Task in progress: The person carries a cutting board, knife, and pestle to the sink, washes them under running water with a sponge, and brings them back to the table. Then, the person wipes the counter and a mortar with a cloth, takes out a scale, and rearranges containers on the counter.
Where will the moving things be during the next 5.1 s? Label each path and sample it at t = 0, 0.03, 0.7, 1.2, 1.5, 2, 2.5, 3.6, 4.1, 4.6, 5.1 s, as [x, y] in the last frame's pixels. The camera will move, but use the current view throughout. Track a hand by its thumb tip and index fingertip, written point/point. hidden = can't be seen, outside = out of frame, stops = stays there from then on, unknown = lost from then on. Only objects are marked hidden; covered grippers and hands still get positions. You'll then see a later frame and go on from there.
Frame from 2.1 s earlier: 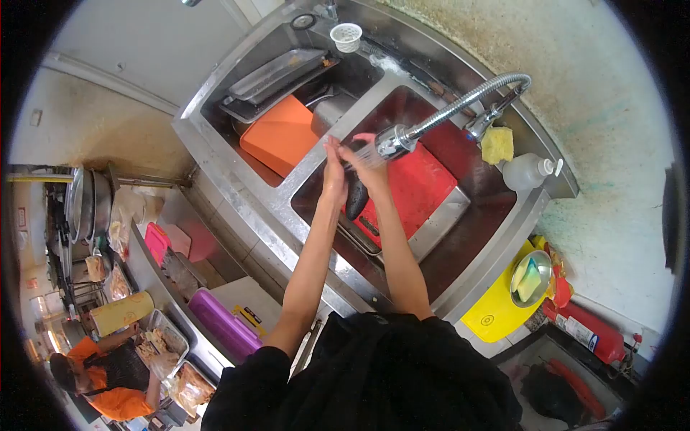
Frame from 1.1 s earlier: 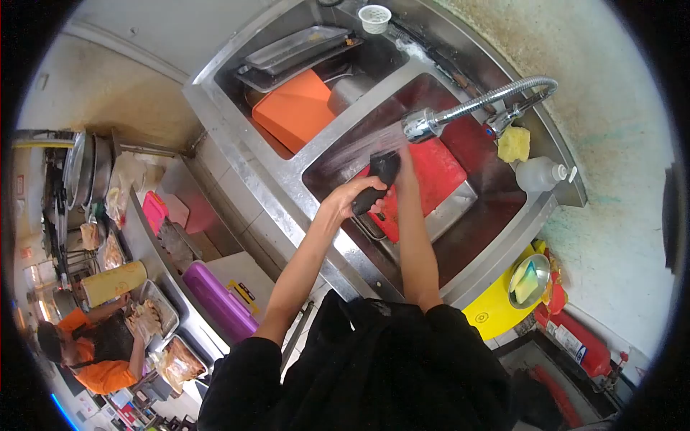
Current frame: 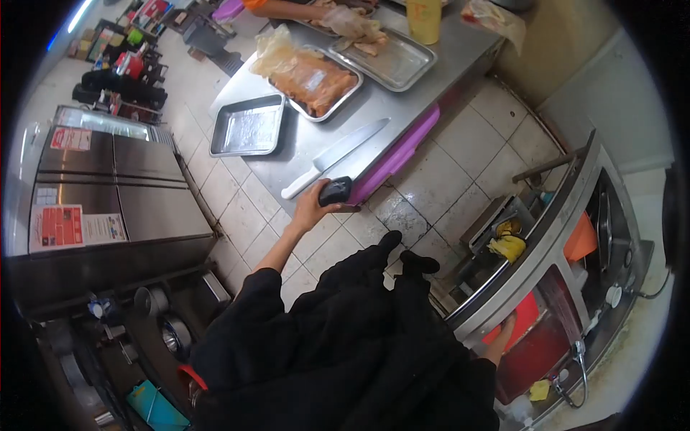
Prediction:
black stone pestle: [335, 191] [329, 190] [314, 180] hidden hidden hidden hidden hidden hidden hidden hidden
red cutting board: [517, 320] [518, 320] [527, 349] [552, 341] [546, 326] [553, 325] [558, 336] [550, 340] [562, 352] [562, 343] [558, 347]
yellow sponge: [539, 390] [539, 390] [539, 390] [539, 390] [539, 390] [539, 390] [539, 390] [539, 390] [539, 390] [539, 390] [564, 320]
flexible chrome faucet: [583, 377] [583, 377] [583, 377] [583, 377] [583, 377] [581, 375] [582, 377] [583, 380] [585, 392] stops
left hand: [341, 206]/[328, 180] [337, 205]/[323, 180] [315, 192]/[299, 176] [552, 340]/[548, 325] [547, 307]/[544, 307] [556, 299]/[552, 297] [560, 310]/[560, 308] [554, 319]/[555, 316] [557, 327]/[559, 322] [561, 311]/[564, 307] [556, 318]/[561, 314]
right hand: [501, 311]/[500, 314] [501, 312]/[500, 315] [522, 341]/[524, 346] [544, 333]/[543, 335] [574, 352]/[571, 355] [576, 350]/[571, 346] [574, 350]/[568, 346] [574, 344]/[564, 344] [555, 321]/[553, 322] [543, 374]/[546, 383] [559, 319]/[565, 318]

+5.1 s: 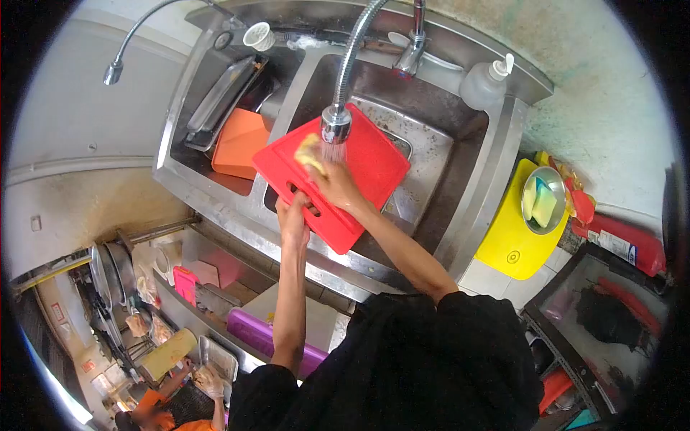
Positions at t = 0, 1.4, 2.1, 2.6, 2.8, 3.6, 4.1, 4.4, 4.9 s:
red cutting board: [333, 176] [341, 176] [345, 167] [359, 173] [354, 171] [343, 180] [348, 168] [336, 200] [351, 201]
yellow sponge: [310, 153] [459, 144] [509, 124] stops
flexible chrome faucet: [350, 56] [350, 56] [337, 46] [348, 69] [342, 60] [335, 55] [391, 59] [380, 72] [356, 81]
left hand: [307, 192]/[301, 179] [308, 164]/[314, 166] [316, 151]/[320, 152] [326, 151]/[332, 158] [317, 155]/[324, 157] [312, 170]/[314, 172] [338, 170]/[328, 170] [343, 208]/[342, 197] [370, 211]/[360, 202]
right hand: [313, 166]/[308, 154] [467, 159]/[466, 153] [307, 90]/[318, 88] [321, 123]/[332, 120] [337, 135]/[334, 123] [300, 101]/[304, 101] [396, 105]/[402, 100] [365, 121]/[368, 114] [332, 128]/[335, 127]

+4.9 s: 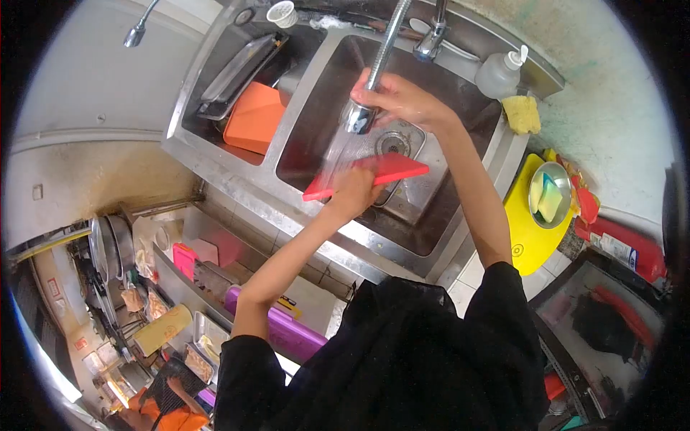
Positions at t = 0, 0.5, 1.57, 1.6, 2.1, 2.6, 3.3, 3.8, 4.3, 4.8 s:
black stone pestle: hidden hidden [309, 385] [309, 385] [309, 385] [304, 384] [320, 407] outside outside outside
red cutting board: [364, 175] [377, 158] [305, 238] [299, 248] outside outside outside outside outside outside
flexible chrome faucet: [386, 48] [389, 28] [390, 39] [390, 39] [390, 39] [390, 39] [390, 39] [390, 39] hidden hidden
left hand: [384, 185]/[374, 176] [406, 165]/[384, 159] [311, 264]/[298, 259] [311, 272]/[298, 266] outside outside outside outside outside outside
right hand: [358, 92]/[359, 94] [352, 86]/[354, 93] [432, 41]/[422, 40] [434, 41]/[422, 40] [389, 104]/[377, 94] [308, 408]/[308, 392] [320, 430]/[327, 423] outside/[308, 430] [298, 404]/[300, 399] [292, 427]/[290, 423]

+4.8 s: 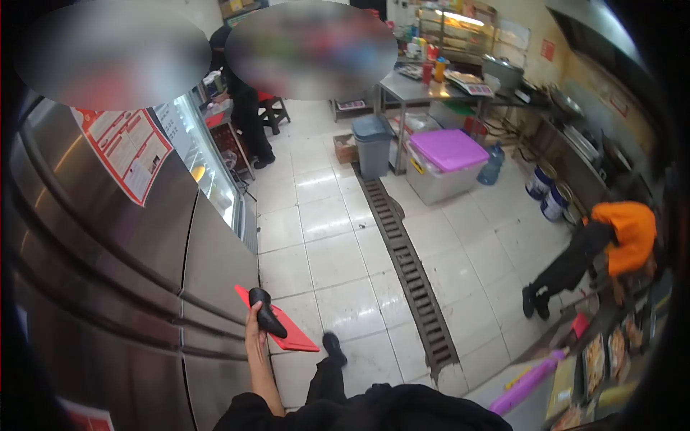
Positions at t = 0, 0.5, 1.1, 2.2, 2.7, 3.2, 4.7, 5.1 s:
black stone pestle: [265, 312] [277, 190] [279, 102] [286, 66] [289, 58] [292, 50] [355, 49] [371, 48]
red cutting board: [278, 322] [272, 181] [276, 92] [287, 59] [288, 52] [294, 46] [354, 45] [371, 45]
white-handled knife: hidden hidden [336, 127] [309, 69] [311, 67] [312, 65] [367, 57] [397, 50]
left hand: [258, 302]/[263, 302] [274, 169]/[274, 174] [278, 87]/[278, 90] [285, 57]/[287, 60] [289, 50]/[290, 53] [293, 44]/[293, 46] [357, 44]/[356, 46] [373, 44]/[371, 46]
right hand: [447, 377]/[451, 378] [379, 233]/[382, 236] [338, 132]/[341, 133] [310, 69]/[312, 71] [316, 78]/[317, 79] [312, 64]/[311, 65] [364, 52]/[364, 54] [391, 45]/[392, 47]

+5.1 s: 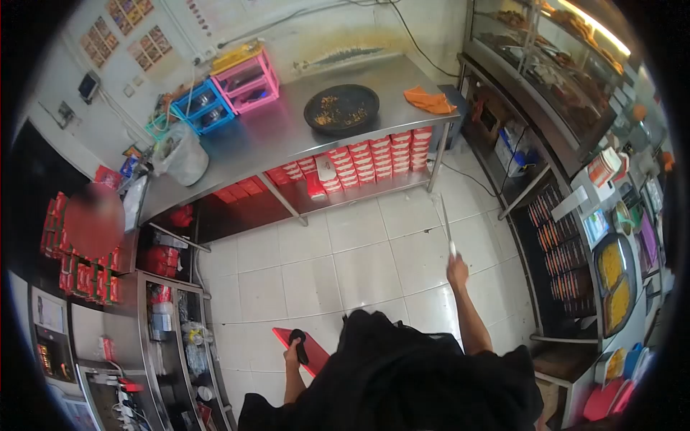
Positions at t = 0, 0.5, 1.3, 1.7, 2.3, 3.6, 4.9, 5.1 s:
black stone pestle: [299, 345] [300, 257] [319, 206] [317, 197] [313, 185] [327, 243] [402, 267] [393, 267]
red cutting board: [303, 350] [303, 258] [328, 203] [315, 194] [315, 183] [338, 239] [406, 262] [400, 263]
white-handled knife: [450, 235] [389, 106] [381, 108] stops
orange cloth: [429, 101] [429, 101] [338, 76] [328, 80] [428, 79] [358, 101] [322, 126] [347, 100]
left hand: [299, 340]/[299, 344] [301, 251]/[303, 261] [315, 200]/[320, 209] [319, 187]/[323, 196] [315, 177]/[318, 186] [322, 236]/[328, 245] [392, 263]/[400, 267] [384, 263]/[392, 267]
right hand: [451, 255]/[454, 254] [391, 116]/[398, 112] [326, 69]/[324, 70] [315, 80]/[310, 77] [413, 64]/[417, 62] [328, 98]/[333, 90] [320, 102]/[315, 101] [343, 81]/[341, 82]

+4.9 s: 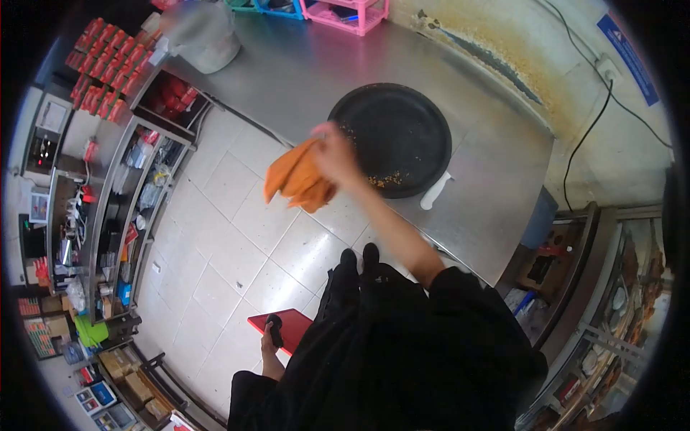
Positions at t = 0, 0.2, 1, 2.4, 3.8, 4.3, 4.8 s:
black stone pestle: [275, 330] [270, 323] [257, 321] [252, 318] [248, 296] [203, 205] [370, 42]
red cutting board: [282, 330] [278, 325] [267, 323] [269, 319] [259, 299] [204, 214] [369, 28]
orange cloth: [301, 176] [409, 134] [247, 200] [323, 190] [438, 203] [479, 205] [479, 205]
left hand: [270, 321]/[277, 326] [266, 315]/[273, 320] [251, 313]/[258, 316] [250, 310]/[256, 314] [242, 288]/[250, 293] [207, 206]/[205, 201] [368, 24]/[344, 24]
right hand: [321, 144]/[317, 136] [423, 113]/[421, 110] [248, 191]/[252, 193] [285, 197]/[290, 198] [461, 181]/[454, 182] [467, 146]/[472, 146] [402, 28]/[396, 32]

